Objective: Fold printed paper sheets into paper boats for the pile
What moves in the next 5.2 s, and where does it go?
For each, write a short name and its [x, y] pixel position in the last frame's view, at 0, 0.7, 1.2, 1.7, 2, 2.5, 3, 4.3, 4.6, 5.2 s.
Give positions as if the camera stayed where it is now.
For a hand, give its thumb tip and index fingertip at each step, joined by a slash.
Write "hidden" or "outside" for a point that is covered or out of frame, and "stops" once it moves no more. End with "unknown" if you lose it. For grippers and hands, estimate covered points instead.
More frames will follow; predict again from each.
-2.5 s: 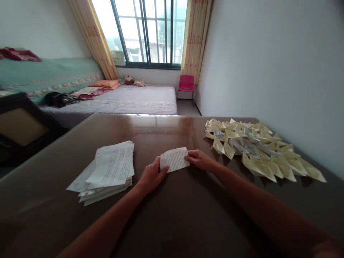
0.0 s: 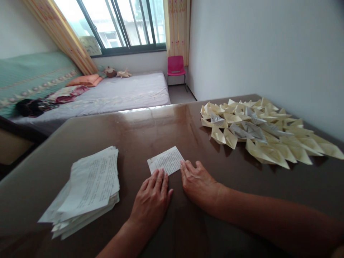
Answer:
left hand: [170, 189]/[168, 175] [153, 181]/[161, 177] [155, 179]/[161, 172] [162, 178]/[162, 171] [163, 181]/[167, 175] [161, 183]/[165, 181] [156, 185]/[158, 183] [172, 195]/[167, 171] [172, 194]/[168, 172] [167, 194]/[167, 173]
right hand: [186, 179]/[180, 170] [182, 166]/[181, 166] [183, 166]/[183, 168] [179, 169]/[179, 169] [179, 196]/[169, 178] [179, 166]/[177, 167] [172, 158]/[178, 160] [171, 157]/[176, 158] [172, 157]/[173, 153] [173, 206]/[170, 168]

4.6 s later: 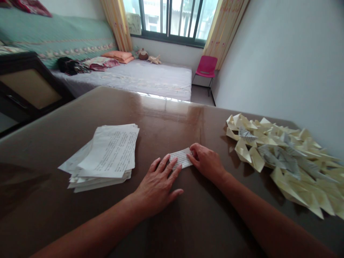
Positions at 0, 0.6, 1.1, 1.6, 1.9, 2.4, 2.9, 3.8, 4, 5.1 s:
left hand: [182, 191]/[182, 167] [177, 188]/[181, 168] [174, 182]/[176, 169] [174, 177]/[175, 168] [174, 175]/[175, 170] [172, 173]/[174, 156] [173, 169]/[179, 158] [178, 170]/[182, 167] [176, 171]/[180, 166] [170, 175]/[179, 166]
right hand: [189, 155]/[190, 151] [181, 203]/[185, 165] [176, 195]/[177, 167] [189, 167]/[189, 164] [185, 160]/[185, 147] [190, 155]/[189, 155] [195, 148]/[193, 141] [182, 180]/[182, 165] [185, 174]/[182, 172] [185, 162]/[192, 166]

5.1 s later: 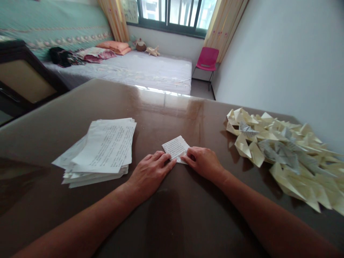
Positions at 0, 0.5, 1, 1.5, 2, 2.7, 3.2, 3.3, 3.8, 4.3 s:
left hand: [168, 170]/[177, 161] [169, 170]/[176, 161] [168, 168]/[176, 160] [166, 163]/[172, 154] [162, 165]/[166, 162] [167, 163]/[169, 161] [177, 170]/[174, 164] [176, 169]/[174, 164] [170, 155]/[170, 151] [170, 156]/[171, 150]
right hand: [183, 157]/[190, 161] [184, 163]/[182, 158] [193, 166]/[190, 166] [190, 152]/[186, 148] [182, 155]/[180, 149] [182, 157]/[182, 158] [182, 162]/[182, 163] [183, 162]/[182, 163] [181, 156]/[184, 157] [180, 156]/[185, 157]

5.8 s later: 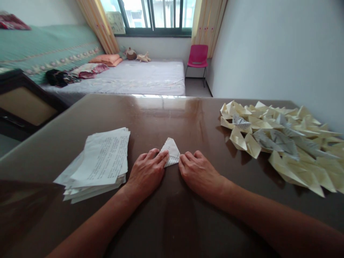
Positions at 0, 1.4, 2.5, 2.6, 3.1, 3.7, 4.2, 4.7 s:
left hand: [163, 166]/[171, 157] [166, 170]/[171, 160] [164, 172]/[168, 165] [163, 172]/[168, 166] [162, 170]/[164, 167] [164, 169]/[167, 164] stops
right hand: [182, 168]/[181, 167] [181, 157]/[175, 157] [179, 167]/[179, 166] [178, 168]/[179, 166] [176, 168]/[178, 166] [176, 164]/[178, 165] [174, 169]/[176, 162] [175, 167]/[176, 164]

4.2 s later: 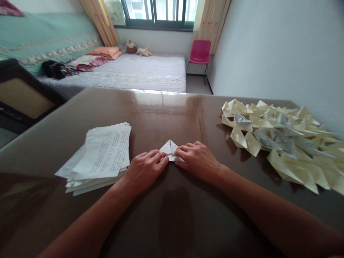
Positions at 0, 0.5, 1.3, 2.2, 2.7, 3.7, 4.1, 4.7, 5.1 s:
left hand: [164, 164]/[167, 161] [165, 164]/[168, 160] [169, 164]/[169, 160] [165, 163]/[168, 159] [165, 163]/[168, 160] [159, 153]/[158, 155] [159, 153]/[161, 149] [175, 171]/[176, 158] [172, 169]/[175, 159]
right hand: [175, 164]/[177, 158] [177, 162]/[177, 159] [178, 159]/[178, 161] [172, 164]/[173, 155] [177, 160]/[173, 157] [185, 150]/[183, 149] [183, 150]/[183, 150] [184, 150]/[184, 149] [177, 166]/[169, 156]

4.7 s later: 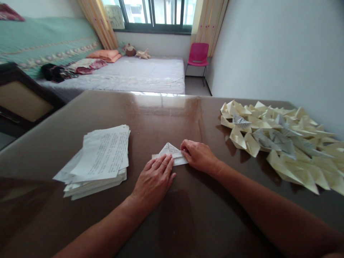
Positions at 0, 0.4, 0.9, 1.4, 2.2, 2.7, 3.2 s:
folded white printed paper sheet: [170, 156] [168, 153] [170, 156] [171, 157] [173, 157] [166, 170] [170, 162]
left hand: [174, 173]/[176, 160] [172, 172]/[175, 161] [165, 171]/[164, 160] [160, 167]/[160, 166] [163, 167]/[164, 163] [160, 168]/[162, 163] [159, 167]/[162, 167]
right hand: [183, 152]/[183, 151] [177, 168]/[169, 159] [189, 168]/[181, 155] [182, 151]/[184, 147] [181, 153]/[181, 150] [164, 175]/[160, 163] [185, 169]/[179, 167]

